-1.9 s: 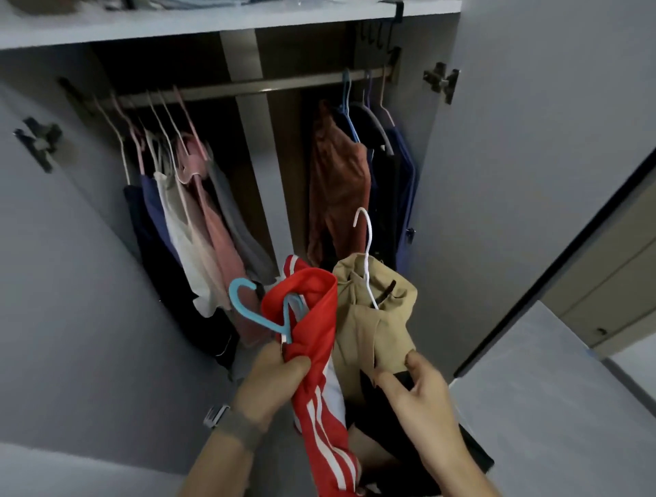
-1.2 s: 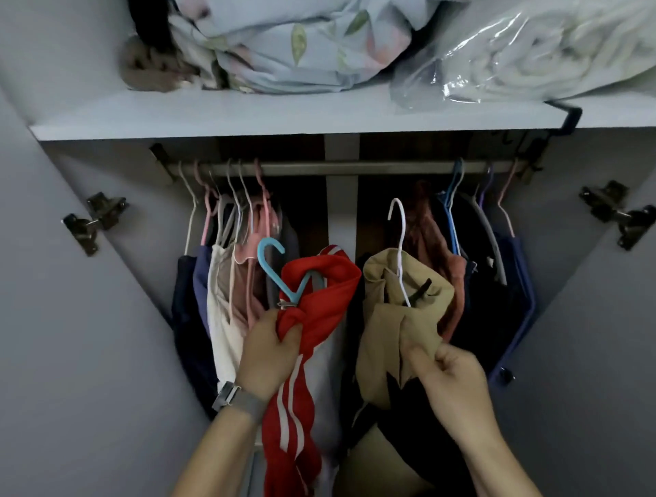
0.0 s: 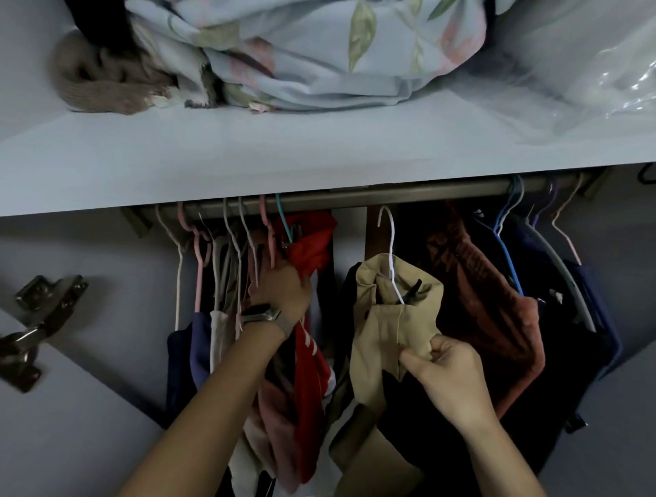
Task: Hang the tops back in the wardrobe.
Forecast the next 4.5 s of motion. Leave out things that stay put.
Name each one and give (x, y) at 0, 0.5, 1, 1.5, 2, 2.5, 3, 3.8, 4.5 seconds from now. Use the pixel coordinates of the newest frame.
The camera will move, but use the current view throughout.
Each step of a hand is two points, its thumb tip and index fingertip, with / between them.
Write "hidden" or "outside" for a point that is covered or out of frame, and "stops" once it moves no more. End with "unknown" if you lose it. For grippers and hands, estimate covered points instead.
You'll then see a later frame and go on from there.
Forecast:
red jacket with white stripes: (310, 359) (311, 344) (311, 344) (311, 344) (311, 344) hidden hidden hidden hidden
khaki and black jacket: (395, 379) (361, 334) (358, 359) (353, 360) (374, 397) (374, 397) hidden hidden hidden
left hand: (304, 269)/(295, 274) (277, 306)/(282, 304) (280, 335)/(281, 317) (290, 325)/(292, 312) (386, 312)/(390, 295) outside unknown
right hand: (399, 349)/(439, 369) (350, 284)/(385, 300) (332, 289)/(349, 314) (327, 294)/(318, 302) (451, 360)/(457, 365) outside unknown

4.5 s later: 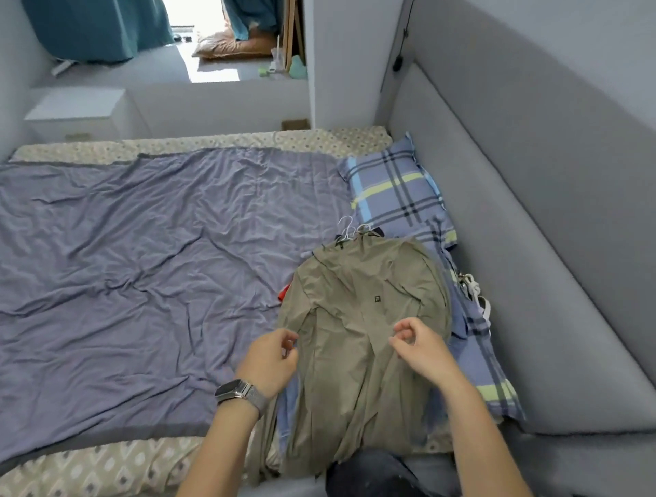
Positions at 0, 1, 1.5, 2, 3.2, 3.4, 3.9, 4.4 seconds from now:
olive green jacket: (359, 338) (367, 335) (375, 315) (374, 309) (343, 383) (292, 446) outside outside
blue denim shirt: (288, 405) (288, 405) (288, 405) (288, 405) (377, 329) (349, 354) (173, 473) outside
left hand: (293, 348)/(297, 337) (319, 277)/(313, 271) (328, 241)/(312, 230) (338, 237)/(338, 254) (284, 329)/(266, 342) (186, 418)/(147, 472) unknown
right hand: (389, 337)/(392, 333) (365, 253)/(378, 246) (381, 250)/(404, 250) (387, 231)/(389, 233) (346, 305)/(338, 310) (265, 420)/(275, 393) unknown

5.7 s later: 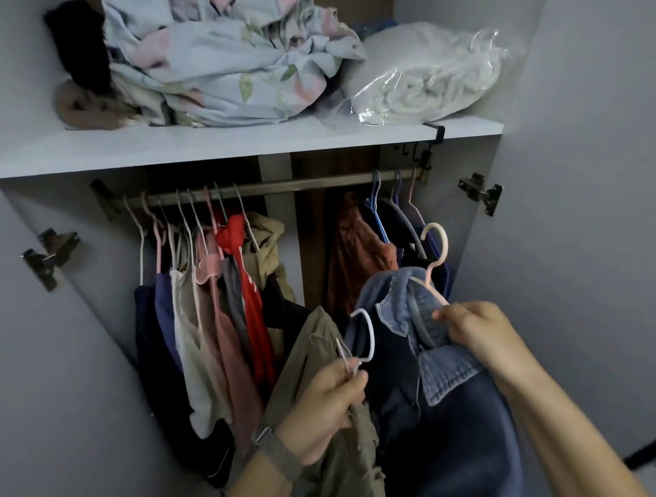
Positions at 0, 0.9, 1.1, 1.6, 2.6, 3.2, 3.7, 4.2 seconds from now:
olive green jacket: (323, 410) (314, 303) (302, 313) (301, 318) (268, 302) (268, 302) (268, 302) hidden
blue denim shirt: (436, 400) (389, 331) (376, 332) (356, 324) (311, 340) (261, 356) (261, 342) (261, 342)
left hand: (365, 370)/(369, 359) (282, 208)/(288, 213) (273, 220)/(279, 230) (275, 233)/(279, 233) (246, 260)/(232, 252) (192, 269)/(188, 270) (286, 256)/(288, 248) (558, 432)/(562, 424)
right hand: (439, 312)/(440, 325) (372, 234)/(385, 239) (363, 234)/(373, 239) (343, 224)/(345, 232) (262, 246)/(265, 243) (200, 250)/(198, 252) (332, 295)/(328, 288) (589, 490)/(578, 475)

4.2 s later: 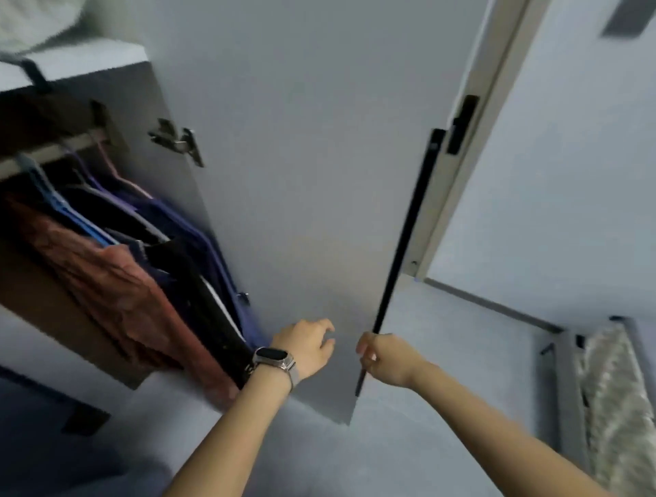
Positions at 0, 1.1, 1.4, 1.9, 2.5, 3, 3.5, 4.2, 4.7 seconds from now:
left hand: (333, 334)/(334, 323) outside unknown

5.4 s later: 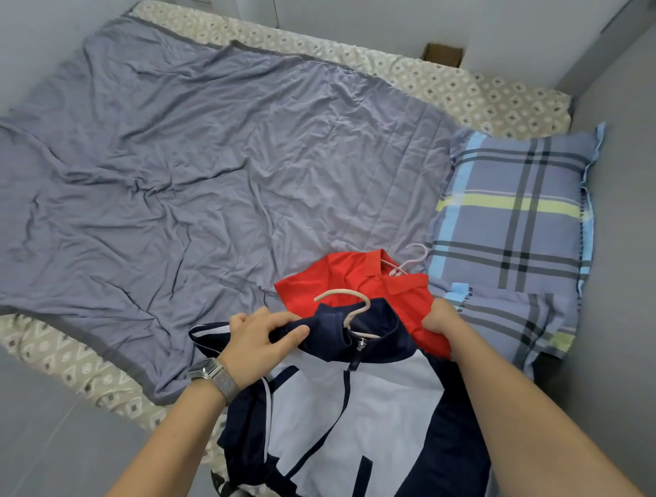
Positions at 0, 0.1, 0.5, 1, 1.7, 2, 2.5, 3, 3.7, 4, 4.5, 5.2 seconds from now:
navy and white jacket: (348, 410) (348, 410) (347, 421) (307, 491) outside outside outside hidden hidden hidden hidden hidden
red polo shirt: (359, 285) (356, 281) (355, 284) (302, 318) outside outside outside hidden hidden hidden hidden hidden
left hand: (307, 330)/(313, 332) (305, 332)/(310, 330) (306, 355)/(300, 330) (190, 443)/(185, 421) unknown
right hand: (425, 321)/(432, 310) (404, 312)/(413, 299) (411, 316)/(430, 349) (379, 466)/outside unknown

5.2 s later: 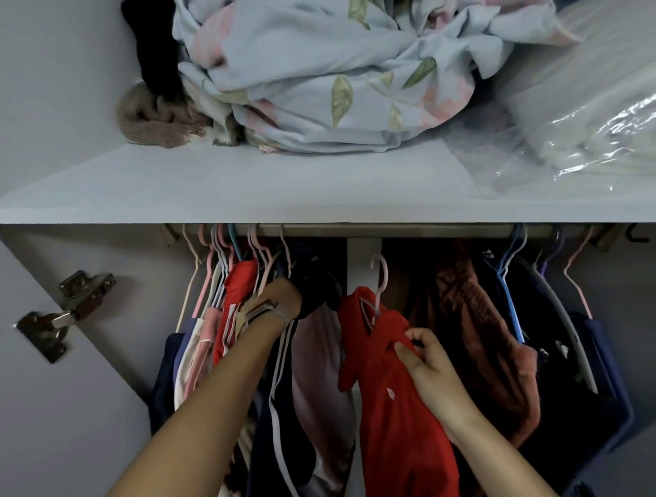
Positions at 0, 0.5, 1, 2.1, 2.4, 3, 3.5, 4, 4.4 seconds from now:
navy and white jacket: (305, 379) outside stops
red polo shirt: (400, 405) (354, 368) (323, 370) (330, 365) stops
grey wardrobe door with black handle: outside outside outside outside outside outside outside outside (568, 184)
left hand: (290, 287)/(286, 290) (255, 336)/(265, 334) (232, 371)/(242, 360) (366, 393)/(382, 386) outside unknown
right hand: (395, 341)/(393, 341) (334, 275)/(339, 274) (296, 290)/(302, 301) (452, 428)/(438, 413) outside unknown

